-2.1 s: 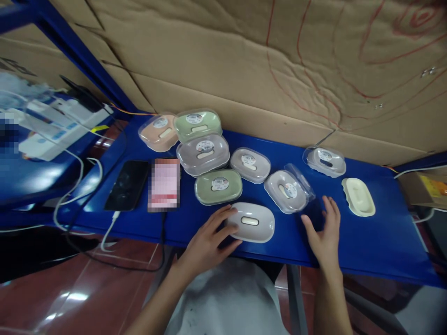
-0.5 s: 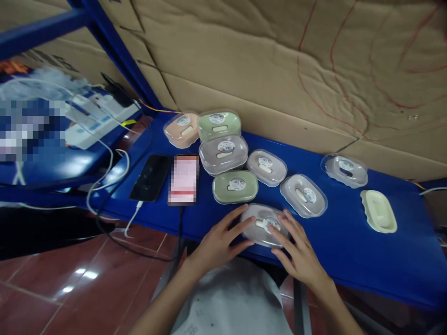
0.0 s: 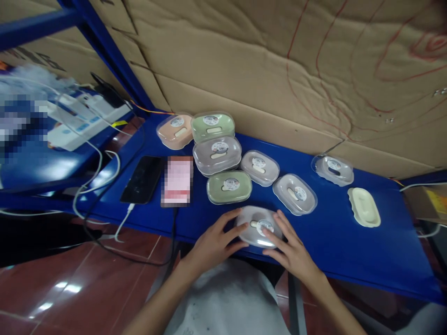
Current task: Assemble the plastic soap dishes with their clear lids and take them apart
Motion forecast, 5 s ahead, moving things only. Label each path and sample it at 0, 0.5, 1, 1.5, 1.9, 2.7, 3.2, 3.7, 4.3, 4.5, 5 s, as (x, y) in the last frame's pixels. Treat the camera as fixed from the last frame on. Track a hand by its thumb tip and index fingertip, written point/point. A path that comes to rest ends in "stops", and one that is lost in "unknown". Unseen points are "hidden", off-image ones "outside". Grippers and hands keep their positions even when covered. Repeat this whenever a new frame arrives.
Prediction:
gray soap dish tray 1: (258, 227) (259, 225) (301, 157) (285, 155) stops
clear lid 1: (261, 226) (261, 224) (303, 153) (287, 152) stops
gray soap dish tray 2: (334, 171) (334, 171) (334, 171) (334, 171) (334, 171) (335, 169) (343, 175) (369, 233) (260, 226) (259, 226) (257, 231)
clear lid 2: (332, 166) (332, 166) (332, 166) (332, 166) (332, 166) (334, 165) (324, 179) (322, 188) stops
cream soap dish base 1: (365, 207) (365, 207) (365, 207) (365, 207) (362, 224) (255, 230) (256, 226) (256, 226) hidden hidden hidden
left hand: (244, 242)/(249, 224) (246, 241)/(252, 224) (241, 237)/(247, 220) (241, 233)/(247, 226) (242, 231)/(248, 228) (246, 247)/(251, 239) (249, 244)/(252, 235) (248, 244)/(252, 235) (245, 247)/(254, 231) (246, 247)/(254, 231) (241, 245)/(256, 231)
right hand: (268, 246)/(262, 230) (269, 243)/(266, 225) (303, 177)/(309, 155) (318, 173)/(313, 162) (351, 246)/(361, 237) (337, 180)/(342, 169) (334, 189)/(338, 179) (365, 245)/(373, 236) (260, 249)/(251, 237) (258, 248)/(250, 237) (326, 210)/(325, 197)

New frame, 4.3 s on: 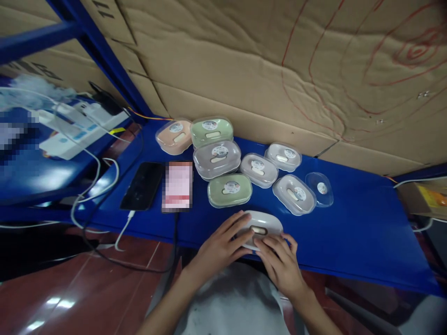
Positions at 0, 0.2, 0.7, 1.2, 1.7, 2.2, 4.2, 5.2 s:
gray soap dish tray 1: (283, 157) (283, 157) (283, 157) (283, 157) (283, 157) (283, 157) hidden (298, 163)
clear lid 2: (320, 189) (320, 189) (319, 187) (321, 226) (261, 226) (260, 227) (262, 230) (262, 230)
green soap dish tray 1: (212, 132) (212, 132) (212, 132) (212, 132) (212, 132) (212, 132) (218, 134) (220, 137)
gray soap dish tray 3: (259, 170) (259, 170) (259, 170) (259, 170) (259, 170) (259, 170) (259, 170) (263, 180)
clear lid 5: (258, 166) (258, 166) (258, 166) (258, 166) (258, 166) (258, 166) (258, 166) (266, 173)
left hand: (248, 251)/(256, 234) (249, 251)/(256, 234) (244, 249)/(258, 234) (244, 243)/(253, 222) (245, 243)/(247, 214) (246, 244)/(249, 216) (214, 144)/(212, 125) (208, 148)/(205, 132)
right hand: (262, 252)/(253, 241) (261, 251)/(252, 240) (325, 210)/(323, 197) (317, 243)/(329, 222) (273, 249)/(263, 232) (272, 249)/(261, 234) unknown

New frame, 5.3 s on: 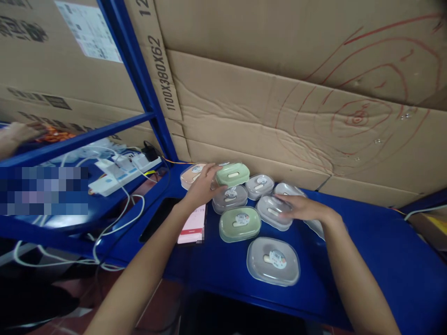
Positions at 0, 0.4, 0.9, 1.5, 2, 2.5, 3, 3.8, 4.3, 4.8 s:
green soap dish tray 1: (233, 174) (233, 174) (239, 174) (249, 188) (283, 185) (296, 206) stops
cream soap dish base 2: hidden hidden hidden (247, 200) (247, 193) (252, 189) stops
peach soap dish tray 1: hidden hidden (234, 179) (234, 179) (234, 179) (234, 179) (228, 181) (226, 183) (250, 169) (295, 184)
peach soap dish tray 2: (191, 177) (191, 177) (191, 177) (191, 177) (191, 177) (191, 177) (191, 177) (201, 174) (213, 179) (213, 175)
clear lid 4: (193, 171) (193, 171) (193, 171) (193, 171) (193, 171) (193, 171) (193, 171) (197, 170) (208, 166) (236, 173)
gray soap dish tray 3: (275, 213) (273, 223) stops
clear lid 5: (277, 207) (280, 193) (291, 203) hidden hidden hidden hidden hidden hidden hidden
left hand: (224, 186)/(222, 170) (226, 187)/(225, 176) (226, 181)/(226, 180) (222, 182)/(224, 174) (217, 192)/(222, 177) (224, 185)/(223, 176) (221, 179)/(219, 175) (205, 176)/(203, 169) (208, 169)/(208, 163) (215, 187)/(215, 176)
right hand: (278, 215)/(272, 196) (276, 190)/(263, 179) (273, 181)/(268, 177) (250, 187)/(250, 189) (250, 202)/(240, 188) (265, 193)/(249, 188) (243, 186)/(228, 184) (235, 190)/(225, 185) (253, 166)/(250, 166) (252, 197)/(241, 193)

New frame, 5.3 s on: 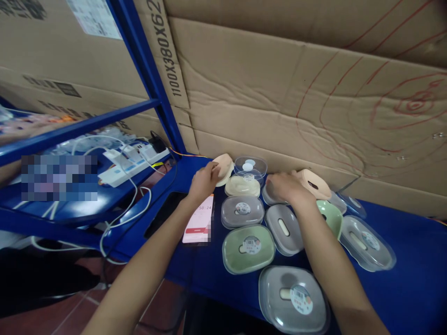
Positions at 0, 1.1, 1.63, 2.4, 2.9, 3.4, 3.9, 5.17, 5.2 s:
gray soap dish tray 2: (293, 300) (293, 300) (333, 284) (360, 277) (360, 277) (360, 277) (360, 277) (361, 273) (361, 274)
clear lid 2: (297, 298) (297, 298) (333, 279) (368, 272) (368, 272) (368, 272) (368, 272) (368, 268) (369, 268)
peach soap dish tray 2: (222, 167) (258, 173) stops
gray soap dish tray 3: (285, 230) (285, 230) (285, 230) (287, 227) (310, 214) (293, 214) stops
gray soap dish tray 6: (242, 212) (242, 206) (249, 209) (256, 203) (262, 189) (267, 205) (259, 200) (245, 199) (245, 199)
clear lid 7: (242, 207) (244, 197) (255, 198) (258, 185) (260, 170) (260, 172) (260, 172) hidden hidden
green soap dish tray 2: (249, 249) (249, 249) (249, 249) (249, 249) (249, 249) (255, 244) (254, 246) (311, 245) (311, 250)
clear lid 8: (251, 245) (251, 245) (251, 245) (251, 245) (251, 245) (258, 232) (257, 219) hidden hidden
left hand: (219, 169)/(220, 166) (244, 210)/(250, 194) (249, 210)/(247, 209) (246, 210)/(258, 205) (251, 199)/(260, 193) (256, 210)/(257, 209) (260, 222)/(262, 215) (267, 234)/(275, 227) (267, 235)/(275, 228)
right hand: (275, 185)/(266, 183) (276, 209)/(264, 203) (332, 306)/(326, 273) (286, 244)/(280, 226) (318, 227)/(309, 213) (264, 254)/(258, 234) (246, 272)/(249, 250) (355, 296)/(356, 273) (355, 294)/(356, 271)

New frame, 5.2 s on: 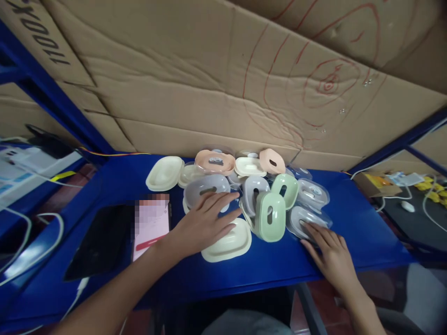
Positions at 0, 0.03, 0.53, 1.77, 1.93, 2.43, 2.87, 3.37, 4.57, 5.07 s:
gray soap dish tray 2: (307, 224) (307, 224) (302, 216) (275, 205) stops
clear lid 2: (311, 219) (312, 219) (307, 213) (332, 218) (332, 218) (332, 218) (332, 218) (332, 218) hidden hidden
peach soap dish tray 1: (272, 162) (272, 162) (272, 162) (272, 162) (272, 162) (272, 162) (272, 162) (272, 162) (279, 163) (281, 157)
gray soap dish tray 4: (312, 195) (312, 195) (312, 195) (320, 193) (318, 182) (317, 190) (316, 189) (328, 168) stops
clear lid 6: (316, 190) (316, 190) (316, 190) (320, 186) (317, 173) (336, 173) stops
green soap dish tray 2: (270, 217) (271, 220) (292, 278) (284, 249) stops
left hand: (233, 220)/(240, 211) (233, 220)/(239, 212) (256, 259)/(264, 241) (295, 278)/(297, 259) (295, 277)/(296, 259) (295, 277)/(296, 259) (294, 277)/(295, 259) (293, 275)/(298, 258) (292, 270)/(292, 257) (292, 271)/(292, 257)
right hand: (305, 241)/(305, 225) (305, 240)/(305, 223) (296, 224)/(298, 214) (315, 196)/(311, 179) (322, 187)/(318, 177) (317, 191)/(312, 184) (316, 189)/(309, 186) (285, 180)/(274, 177) (279, 183)/(270, 175) (276, 181)/(272, 176)

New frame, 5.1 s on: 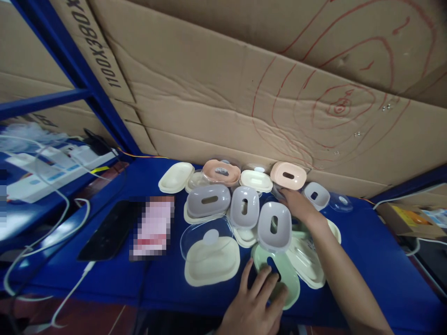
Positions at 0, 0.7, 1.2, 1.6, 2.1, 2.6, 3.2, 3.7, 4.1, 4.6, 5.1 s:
gray soap dish tray 2: (275, 225) (275, 225) (275, 225) (275, 225) (275, 225) (275, 225) (275, 225) (275, 221) (286, 204) (280, 214) (280, 214)
peach soap dish tray 1: (288, 175) (296, 187) (299, 182) (297, 190) stops
gray soap dish tray 5: hidden hidden hidden hidden (258, 193) (258, 196) (250, 185) stops
cream soap dish base 4: (212, 262) (212, 262) (212, 262) (212, 262) (212, 262) (212, 262) (212, 262) (212, 262) (212, 262) (205, 276) (227, 291)
left hand: (283, 307)/(285, 290) (284, 307)/(285, 290) (283, 305)/(285, 290) (284, 301)/(284, 291) (286, 304)/(285, 295) (286, 304)/(286, 293) (286, 308)/(288, 292) (286, 311)/(288, 293) (286, 315)/(289, 292) (241, 303)/(244, 285) (215, 318)/(234, 304)
right hand: (280, 200)/(278, 193) (276, 194)/(277, 189) (282, 188)/(281, 182) (265, 199)/(251, 196) (257, 197)/(254, 199) (256, 203)/(249, 199) (263, 196)/(259, 198) (258, 207)/(247, 201) (253, 202)/(249, 202) (308, 210)/(291, 192) (268, 303)/(269, 271)

